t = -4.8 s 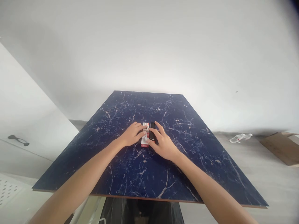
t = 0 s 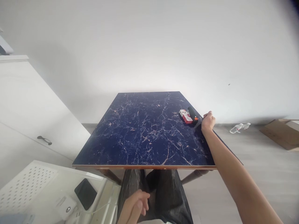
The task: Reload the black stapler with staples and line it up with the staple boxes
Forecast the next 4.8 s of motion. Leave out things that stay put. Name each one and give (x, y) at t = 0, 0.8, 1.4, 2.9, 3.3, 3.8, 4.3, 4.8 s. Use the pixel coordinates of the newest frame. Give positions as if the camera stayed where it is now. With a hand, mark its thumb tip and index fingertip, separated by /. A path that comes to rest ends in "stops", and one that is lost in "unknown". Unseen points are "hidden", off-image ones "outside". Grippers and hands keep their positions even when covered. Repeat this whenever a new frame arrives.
black stapler: (193, 114) (193, 114) (191, 112) (147, 114) (150, 115) (150, 116) (132, 112) (123, 114)
white printed staple box: (183, 113) (183, 113) (183, 113) (140, 116) (143, 115) (143, 114) (124, 110) (116, 107)
red and white staple box: (187, 119) (187, 119) (187, 119) (145, 127) (144, 124) (142, 121) (119, 118) hidden
left hand: (142, 199)/(150, 195) (132, 110)/(134, 110) (140, 116)/(142, 118) (141, 119)/(142, 115) (148, 128)/(147, 115) (146, 125)/(145, 114) (118, 120)/(121, 116) (119, 116)/(120, 112)
right hand: (211, 112)/(204, 117) (204, 113)/(199, 118) (190, 111)/(190, 113) (145, 116)/(148, 112) (150, 116)/(150, 112) (150, 118)/(150, 113) (128, 115)/(132, 111) (126, 108)/(125, 111)

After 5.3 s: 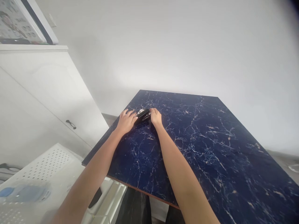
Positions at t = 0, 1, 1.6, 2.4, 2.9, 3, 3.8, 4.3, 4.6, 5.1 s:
left hand: (137, 118)/(137, 114) (139, 117)/(144, 115) (138, 116)/(139, 111) (139, 115)/(137, 112) (132, 113)/(134, 115) (129, 114)/(132, 113) (130, 118)/(130, 114) (137, 114)/(140, 111) (180, 133)/(184, 132) (182, 140)/(186, 136)
right hand: (153, 109)/(149, 110) (154, 110)/(153, 108) (159, 110)/(157, 108) (149, 114)/(145, 115) (149, 115)/(146, 113) (148, 116)/(146, 114) (143, 116)/(141, 117) (161, 126)/(159, 123) (193, 137)/(186, 128) (184, 140)/(182, 131)

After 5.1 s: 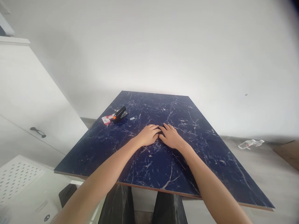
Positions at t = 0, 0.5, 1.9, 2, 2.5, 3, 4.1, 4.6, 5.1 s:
black stapler: (120, 114) (120, 114) (121, 113) (121, 113) (122, 113) (127, 115) (139, 126) (146, 133) (146, 135)
white printed staple box: (116, 109) (116, 109) (116, 109) (116, 109) (116, 109) (116, 109) (116, 109) (149, 126) (158, 126)
red and white staple box: (106, 121) (106, 121) (106, 121) (106, 121) (106, 121) hidden (125, 122) (125, 131) (126, 142)
strip of metal staples: (132, 118) (132, 118) (132, 118) (132, 118) (132, 118) (132, 118) (132, 118) (152, 138) (152, 140)
left hand: (159, 134)/(162, 131) (159, 135)/(162, 131) (121, 115)/(119, 114) (123, 116)/(119, 114) (123, 115)/(120, 110) (124, 112)/(124, 111) (127, 114)/(128, 113) (145, 124)/(149, 124) (141, 125)/(142, 124)
right hand: (161, 134)/(159, 126) (161, 134)/(159, 126) (160, 134)/(160, 127) (160, 134)/(160, 127) (160, 134)/(160, 127) (159, 133)/(159, 127) (160, 133)/(159, 127) (155, 135)/(155, 133) (152, 141)/(149, 140)

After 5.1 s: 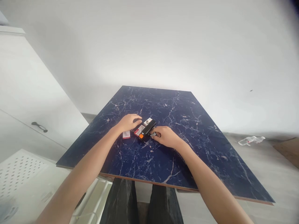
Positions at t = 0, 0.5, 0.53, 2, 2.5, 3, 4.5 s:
black stapler: (147, 130) (148, 125) (148, 124) (150, 130) (150, 128) (147, 126) (149, 125)
strip of metal staples: (153, 135) hidden hidden (164, 124) (165, 126) (161, 128) (164, 124)
left hand: (142, 121)/(143, 119) (149, 128)/(153, 120) (148, 126)/(152, 119) (152, 134)/(153, 127) (150, 131)/(152, 124) (148, 129)/(150, 122) (150, 129)/(151, 118)
right hand: (154, 136)/(151, 136) (158, 130)/(160, 132) (159, 130)/(160, 131) (165, 123)/(168, 123) (163, 128)/(161, 126) (160, 130)/(158, 128) (162, 124)/(160, 123)

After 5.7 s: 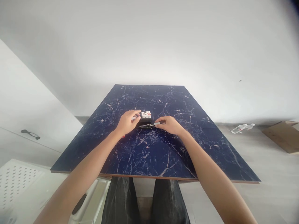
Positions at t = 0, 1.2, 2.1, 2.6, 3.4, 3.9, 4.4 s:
red and white staple box: (122, 136) (122, 136) (122, 136) (122, 136) (142, 127) (144, 128) (143, 131)
red and white staple box: (135, 117) hidden (131, 119) (142, 128) hidden hidden hidden
left hand: (139, 117)/(141, 112) (140, 126)/(142, 118) (130, 123)/(131, 114) (130, 134)/(135, 121) (145, 134)/(146, 124) (147, 138)/(146, 113) (144, 123)/(145, 113)
right hand: (157, 125)/(155, 123) (145, 131)/(142, 129) (146, 127)/(149, 114) (147, 127)/(149, 113) (148, 126)/(148, 113) (148, 126)/(149, 114) (149, 121)/(149, 114)

